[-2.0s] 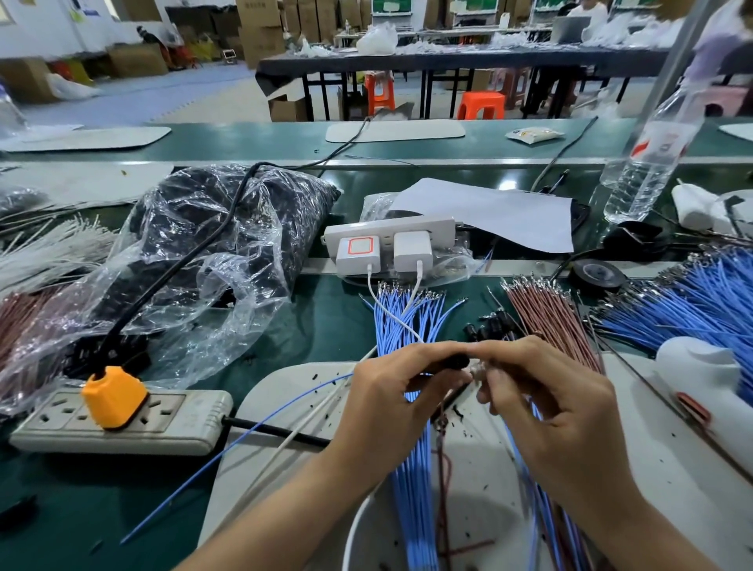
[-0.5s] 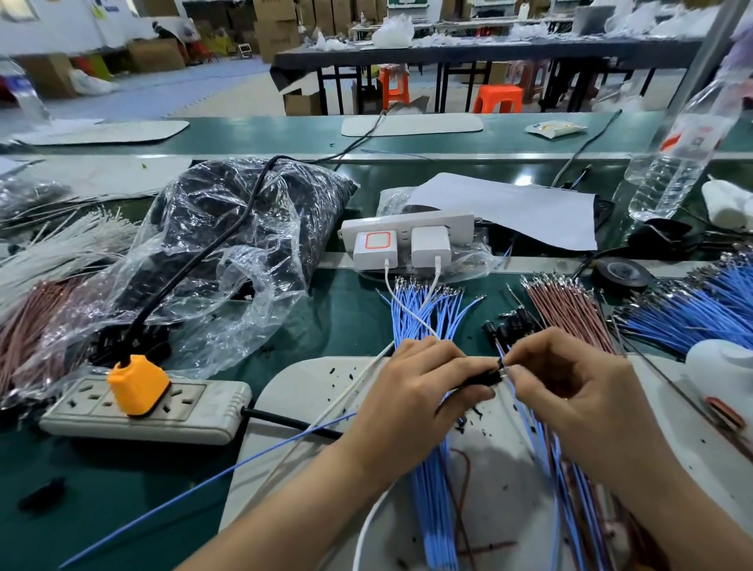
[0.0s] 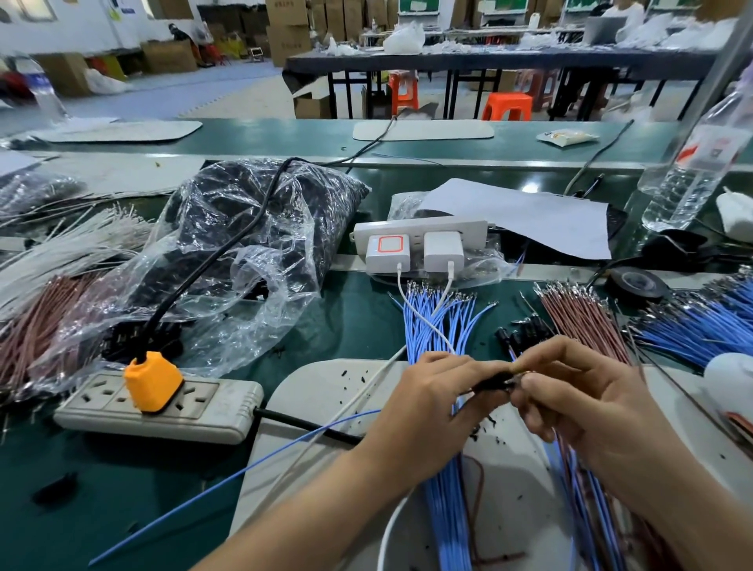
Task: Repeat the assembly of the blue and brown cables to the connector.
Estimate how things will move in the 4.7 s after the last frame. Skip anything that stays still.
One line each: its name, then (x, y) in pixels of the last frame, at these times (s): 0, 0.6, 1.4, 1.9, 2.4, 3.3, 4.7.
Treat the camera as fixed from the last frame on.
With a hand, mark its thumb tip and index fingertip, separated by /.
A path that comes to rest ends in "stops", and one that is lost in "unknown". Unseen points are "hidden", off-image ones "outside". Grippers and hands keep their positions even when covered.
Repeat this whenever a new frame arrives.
left hand: (499, 385)/(503, 359) (510, 394)/(499, 371) (512, 400)/(498, 378) (509, 399)/(496, 379) (504, 389)/(493, 371) (508, 401)/(500, 382) (493, 388)/(493, 394)
right hand: (527, 388)/(515, 380) (526, 383)/(519, 372) (519, 389)/(518, 384) (524, 391)/(518, 390) (513, 389)/(512, 380) (513, 393)/(518, 396) (508, 385)/(504, 399)

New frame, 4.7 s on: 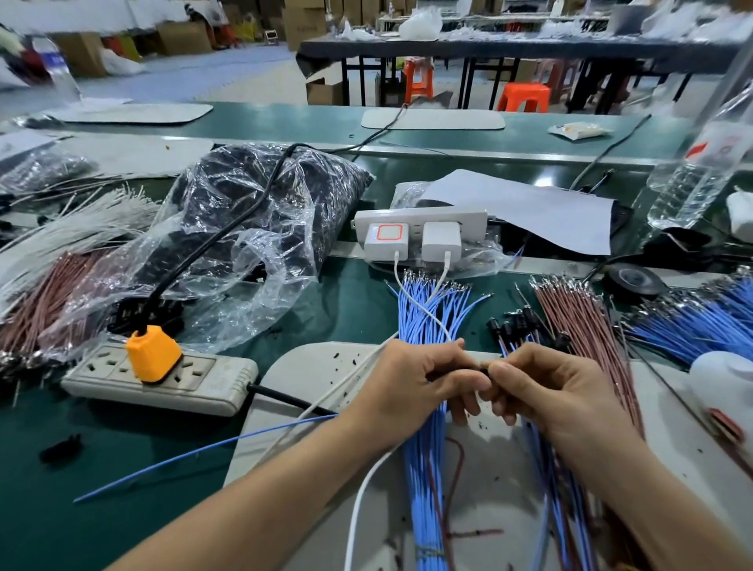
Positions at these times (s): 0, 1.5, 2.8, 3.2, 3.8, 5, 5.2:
black connector with blue and brown wires attached: (476, 369) (578, 336) hidden hidden hidden hidden hidden
single blue wire: hidden hidden hidden (506, 310) (593, 306) (601, 313) (584, 316)
left hand: (478, 375)/(478, 380) (485, 387)/(512, 350) (445, 346)/(440, 341) (487, 331)/(475, 338) (483, 511)/(489, 476) (241, 254)/(251, 250) (368, 238)/(381, 222)
right hand: (490, 371)/(486, 384) (611, 293)/(566, 331) (536, 305)/(542, 283) (487, 322)/(477, 342) (692, 289)/(692, 289) (576, 298)/(563, 297) (611, 285)/(566, 288)

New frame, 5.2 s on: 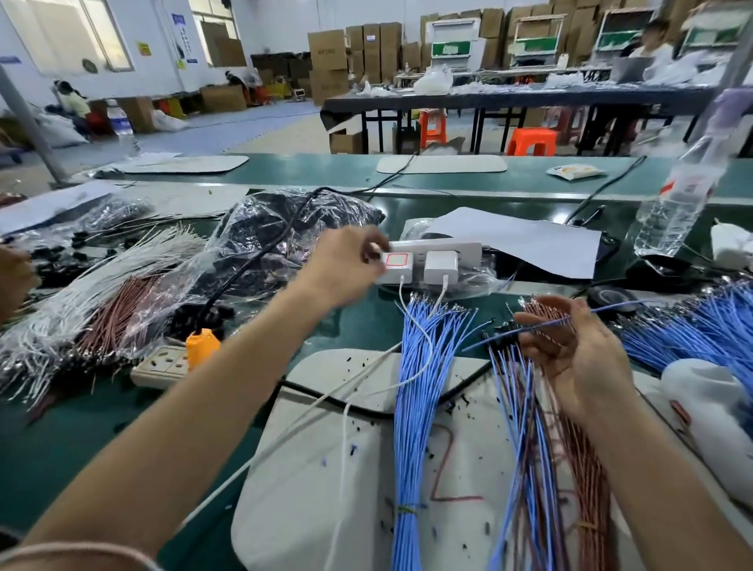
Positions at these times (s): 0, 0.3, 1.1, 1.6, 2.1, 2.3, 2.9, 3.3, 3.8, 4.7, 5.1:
small black connector: (376, 248) (463, 337) (452, 328) (458, 337) (459, 339) (461, 340) (464, 343) (467, 347) (478, 352) (509, 319) (473, 337)
single blue wire: (553, 323) (563, 313) (603, 295) (579, 302) (587, 335) (585, 347) (594, 340) (588, 348) (567, 345) (390, 318) (381, 311)
left hand: (376, 261)/(387, 248) (464, 351)/(472, 329) (456, 339)/(458, 325) (459, 346)/(465, 331) (465, 347)/(466, 334) (467, 348)/(467, 335) (469, 349)/(469, 336) (474, 353)/(476, 338) (478, 356)/(464, 351) (450, 313)/(442, 274) (466, 341)/(468, 334)
right hand: (574, 296)/(537, 299) (552, 300)/(520, 305) (560, 309)/(531, 316) (528, 303)/(503, 317) (504, 312)/(480, 327) (495, 315)/(475, 331) (505, 312)/(481, 330) (489, 316)/(465, 317) (486, 320)/(453, 306) (508, 305)/(516, 314) (456, 342)/(467, 327)

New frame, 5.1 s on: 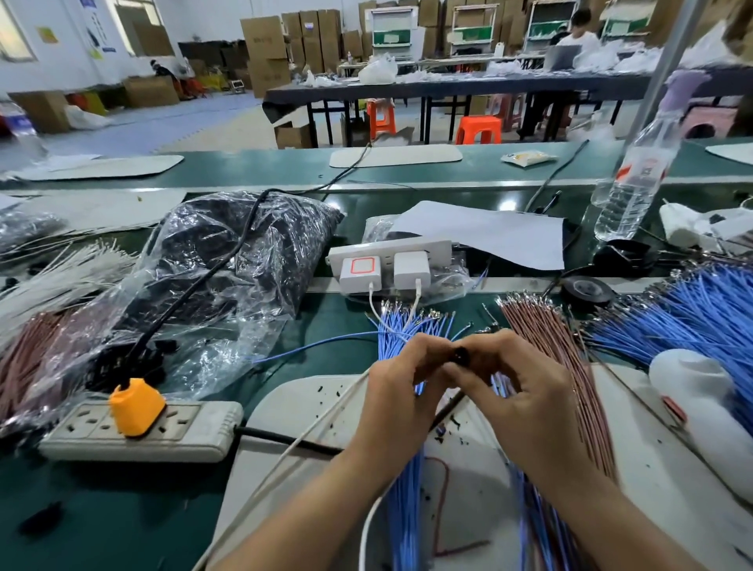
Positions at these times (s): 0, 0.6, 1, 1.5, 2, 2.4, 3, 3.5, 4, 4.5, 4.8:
small black connector: (460, 356) (458, 363) (460, 366) (461, 355) (442, 348) (442, 347) (442, 349) (441, 340) (363, 305) (363, 312) (413, 328)
single blue wire: (353, 336) (351, 334) (350, 333) (346, 332) (342, 333) (344, 331) (347, 332) (338, 337) (309, 331) (311, 329) (327, 333)
single brown wire: hidden hidden hidden hidden hidden hidden hidden (459, 348) (423, 367) (452, 359) (517, 284)
left hand: (452, 360)/(453, 351) (456, 365)/(450, 366) (457, 366)/(450, 368) (461, 362)/(459, 342) (453, 355)/(448, 348) (453, 356)/(448, 347) (448, 353)/(445, 345) (442, 351)/(443, 337) (370, 314)/(373, 305) (367, 321)/(370, 313) (415, 336)/(419, 320)
right hand: (443, 365)/(454, 347) (440, 369)/(454, 358) (440, 372)/(457, 364) (519, 305)/(514, 338) (494, 369)/(493, 379) (524, 365)/(534, 376) (528, 350)/(531, 358) (442, 377)/(449, 378) (480, 448)/(477, 478) (495, 355)/(462, 372) (527, 316)/(495, 310)

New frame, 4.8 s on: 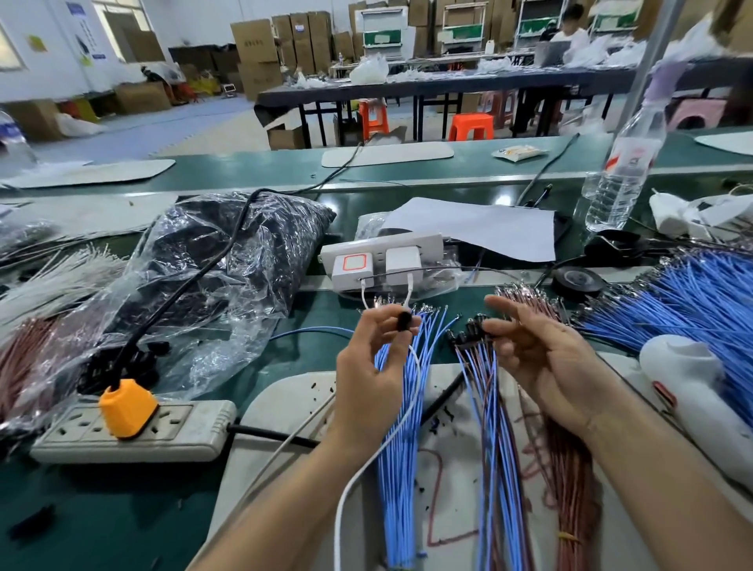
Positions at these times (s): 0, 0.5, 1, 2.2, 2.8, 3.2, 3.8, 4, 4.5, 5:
small black connector: (404, 321) (432, 341) (436, 344) (432, 335) (417, 322) (406, 317) (449, 351) (452, 353) (460, 364) (460, 363)
single blue wire: (318, 328) (327, 325) (329, 331) (315, 356) (301, 370) (300, 371) (319, 360) (322, 365) (327, 360) (328, 360)
single brown wire: (506, 274) (541, 254) (523, 250) (424, 235) (384, 279) (422, 392) (449, 454) (447, 456) (439, 465) (443, 490)
left hand: (406, 329)/(409, 313) (428, 345)/(437, 329) (434, 349)/(437, 334) (440, 350)/(429, 331) (431, 338)/(433, 310) (411, 327)/(413, 301) (446, 353)/(449, 302) (449, 358)/(456, 332) (462, 368)/(460, 348) (464, 367)/(459, 350)
right hand: (517, 306)/(485, 301) (514, 297)/(474, 297) (487, 309)/(462, 325) (435, 361)/(440, 335) (426, 393)/(424, 415) (437, 465)/(451, 482) (440, 376)/(438, 380) (444, 372)/(445, 364) (447, 376)/(445, 364) (448, 372)/(454, 366)

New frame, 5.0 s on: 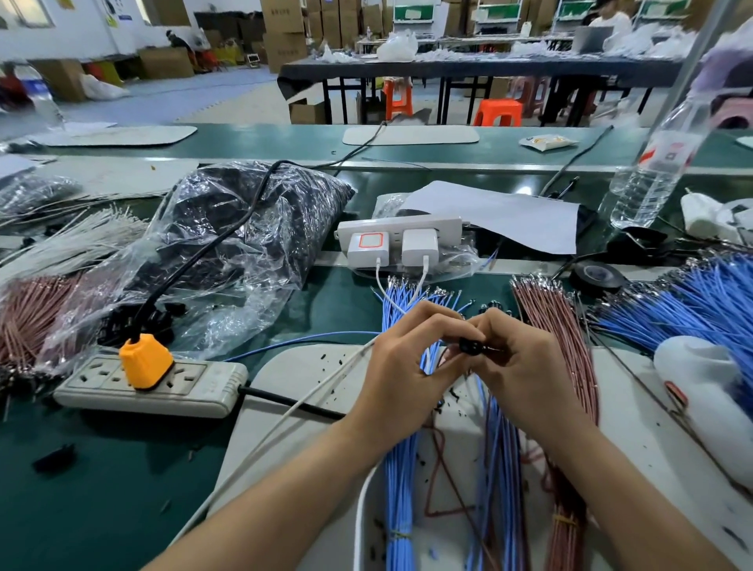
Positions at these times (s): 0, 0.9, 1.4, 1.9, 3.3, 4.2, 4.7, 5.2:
small black connector: (471, 346) (446, 329) (436, 321) (433, 322) (466, 350) (465, 358) stops
single blue wire: (341, 332) (330, 328) (321, 326) (324, 323) (335, 338) (340, 349) stops
single brown wire: (445, 465) (441, 455) (442, 452) (435, 438) (442, 457) (446, 456) stops
left hand: (475, 349)/(471, 333) (459, 334)/(458, 321) (438, 332)/(446, 313) (439, 332)/(449, 312) (475, 357)/(480, 332) (482, 360)/(479, 347) (482, 359)/(480, 346) (480, 365)/(479, 344)
right hand: (458, 355)/(465, 348) (497, 342)/(470, 311) (460, 266)/(450, 265) (457, 264)/(447, 260) (490, 340)/(486, 339) (489, 348)/(484, 355) (490, 358)/(483, 354) (486, 356)/(481, 359)

